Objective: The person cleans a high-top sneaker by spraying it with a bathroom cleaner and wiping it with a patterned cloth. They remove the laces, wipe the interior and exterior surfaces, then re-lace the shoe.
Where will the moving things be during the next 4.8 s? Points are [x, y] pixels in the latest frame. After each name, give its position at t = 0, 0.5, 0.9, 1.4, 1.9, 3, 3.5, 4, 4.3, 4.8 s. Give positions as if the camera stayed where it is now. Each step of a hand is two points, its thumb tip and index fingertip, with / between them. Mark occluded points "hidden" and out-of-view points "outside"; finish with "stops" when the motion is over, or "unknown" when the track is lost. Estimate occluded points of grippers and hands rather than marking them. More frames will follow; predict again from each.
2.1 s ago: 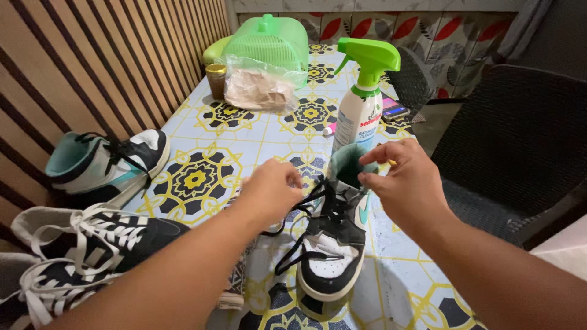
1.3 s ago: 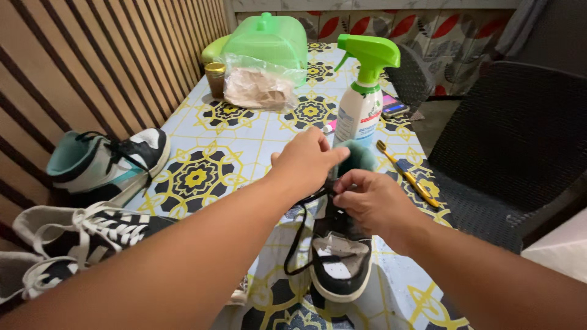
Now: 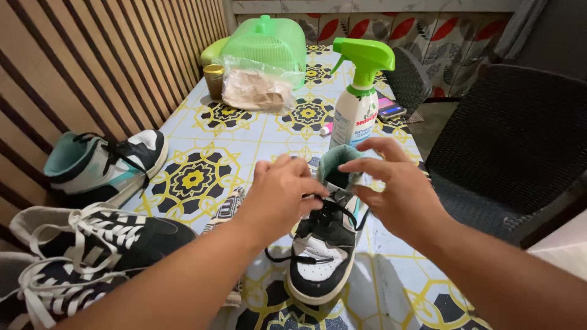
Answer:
black, white and teal high-top sneaker: [328, 227] [331, 231] [331, 206] [333, 218] [330, 219] [333, 220] [340, 226] [340, 228] [332, 225] [334, 215]
black shoelace: [328, 209] [331, 213] [318, 177] [309, 185] [332, 198] [262, 202] [246, 207] [248, 219] [275, 249] [297, 197]
left hand: [314, 211]/[317, 200] [333, 202]/[334, 202] [279, 149]/[265, 151] [254, 173]/[233, 171] [331, 190]/[333, 185] [339, 209]/[335, 200] [346, 221]/[336, 214] [357, 212]/[343, 215] [335, 219]/[332, 215] [287, 165]/[294, 182]
right hand: [355, 191]/[343, 170] [347, 199]/[350, 190] [354, 188]/[362, 180] [353, 193]/[362, 185] [359, 200]/[358, 190] [353, 200]/[358, 189] [354, 202]/[358, 191] [358, 201]/[363, 187] [348, 201]/[354, 188] [353, 196]/[363, 183]

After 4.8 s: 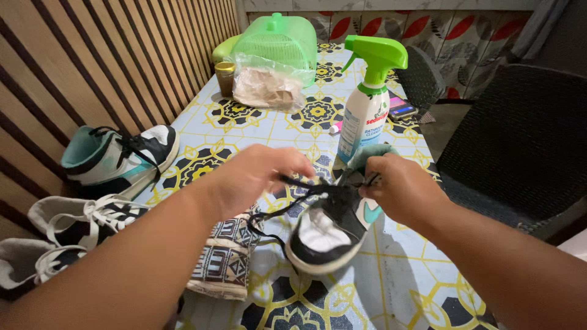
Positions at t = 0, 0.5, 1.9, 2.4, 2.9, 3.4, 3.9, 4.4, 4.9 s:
black shoelace: [305, 193] [312, 180] [318, 204] [306, 209] [316, 206] [270, 216] [327, 197] [321, 196] [320, 185]
left hand: [295, 161]/[302, 178] [249, 108]/[240, 136] [314, 194]/[306, 184] [316, 157]/[307, 150] [339, 160]/[331, 153] [351, 207]/[349, 206] [341, 186]/[324, 192] [301, 203]/[285, 197] [266, 70]/[269, 81]
right hand: [361, 194]/[371, 182] [374, 195]/[380, 181] [371, 200]/[376, 187] [369, 200]/[377, 187] [369, 200]/[376, 188] [369, 206]/[375, 189] stops

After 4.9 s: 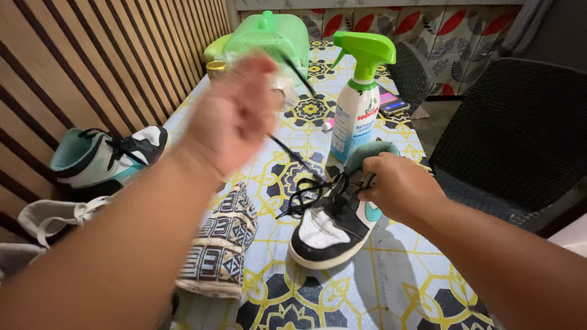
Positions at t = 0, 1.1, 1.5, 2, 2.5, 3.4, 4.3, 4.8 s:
black, white and teal high-top sneaker: [341, 211] [343, 212] [343, 213] [345, 217] [345, 212] [357, 196] [349, 206] [344, 206]
black shoelace: [310, 182] [268, 173] [266, 178] [266, 180] [266, 177] [272, 169] [321, 190] [310, 194]
left hand: [253, 68]/[256, 79] [337, 203]/[335, 203] [341, 201]/[337, 199] [352, 210]/[345, 208] [340, 210]/[337, 203] [372, 179]/[366, 185] [286, 150]/[303, 170] [281, 160]/[276, 148]
right hand: [361, 201]/[369, 183] [361, 199]/[369, 184] [361, 200]/[367, 184] [359, 206]/[362, 191] [358, 203]/[369, 187] [370, 186]/[379, 169] [372, 200]/[377, 183] [365, 202]/[371, 184]

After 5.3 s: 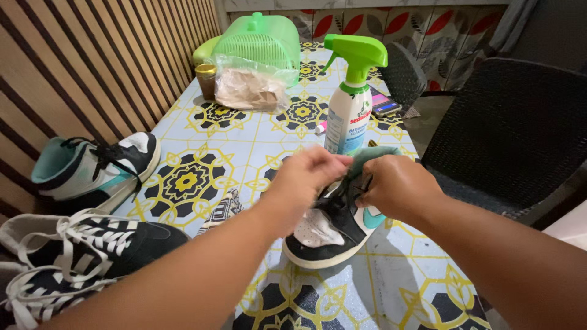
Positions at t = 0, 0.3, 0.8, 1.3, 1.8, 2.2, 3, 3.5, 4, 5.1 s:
black, white and teal high-top sneaker: [340, 213] [337, 214] [338, 214] [333, 219] [333, 220] [330, 221] [331, 210] [333, 217] stops
black shoelace: [330, 198] [331, 207] [310, 191] [295, 228] [312, 216] [312, 223] [293, 186] [244, 211] [223, 189] [239, 198]
left hand: [336, 160]/[335, 164] [330, 158]/[325, 166] [362, 234]/[344, 240] [254, 192]/[253, 177] [321, 188]/[313, 185] [330, 204]/[322, 208] [257, 148]/[259, 146] [216, 163]/[213, 171] [332, 224]/[319, 201] [323, 222]/[330, 213]
right hand: [361, 207]/[370, 188] [353, 210]/[363, 196] [354, 205]/[359, 189] [352, 213]/[365, 199] [355, 215]/[368, 203] [350, 214]/[360, 197] [353, 211]/[368, 191] [353, 215]/[366, 197] stops

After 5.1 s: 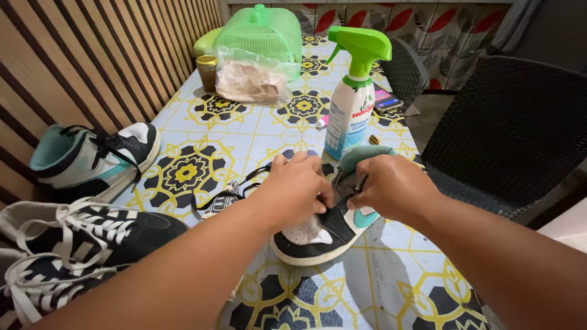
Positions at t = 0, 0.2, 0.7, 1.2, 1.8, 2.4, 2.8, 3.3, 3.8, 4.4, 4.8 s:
black, white and teal high-top sneaker: [333, 213] [337, 212] [338, 213] [342, 208] [343, 205] [348, 197] [349, 196] [346, 203] [343, 193] [345, 204] [345, 195]
black shoelace: [240, 190] [242, 189] [239, 191] [249, 187] [240, 186] [247, 187] [242, 187] [327, 197] [302, 174] [242, 193] [300, 200]
left hand: [323, 215]/[331, 206] [333, 202]/[334, 203] [326, 213]/[328, 208] [330, 200]/[331, 196] [342, 209]/[337, 194] [346, 180]/[347, 185] [346, 167]/[346, 179] [349, 176]/[350, 194] [254, 105]/[267, 111] [340, 214]/[338, 200] [324, 154]/[319, 155]
right hand: [353, 209]/[365, 194] [351, 207]/[365, 192] [351, 207]/[364, 191] [352, 204]/[347, 172] [352, 201]/[351, 188] [361, 193]/[354, 179] [360, 201]/[358, 187] [359, 205]/[357, 189] [361, 198]/[360, 188] [355, 207]/[353, 196] [358, 199]/[360, 189]

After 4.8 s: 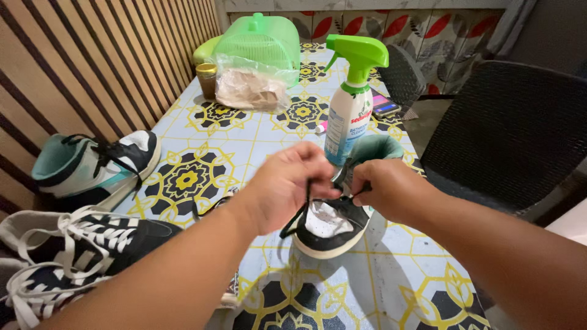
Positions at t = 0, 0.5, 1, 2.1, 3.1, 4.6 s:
black shoelace: [301, 206] [269, 206] [223, 202] [244, 201] [247, 202] [236, 201]
left hand: [324, 159]/[318, 161] [267, 161]/[263, 173] [332, 193]/[327, 188] [337, 219]/[340, 215] [334, 215]/[339, 211] [342, 205]/[346, 205]
right hand: [358, 204]/[359, 193] [354, 209]/[355, 198] [359, 209]/[359, 200] [355, 215]/[353, 199] [355, 213]/[355, 200] [363, 207]/[365, 196]

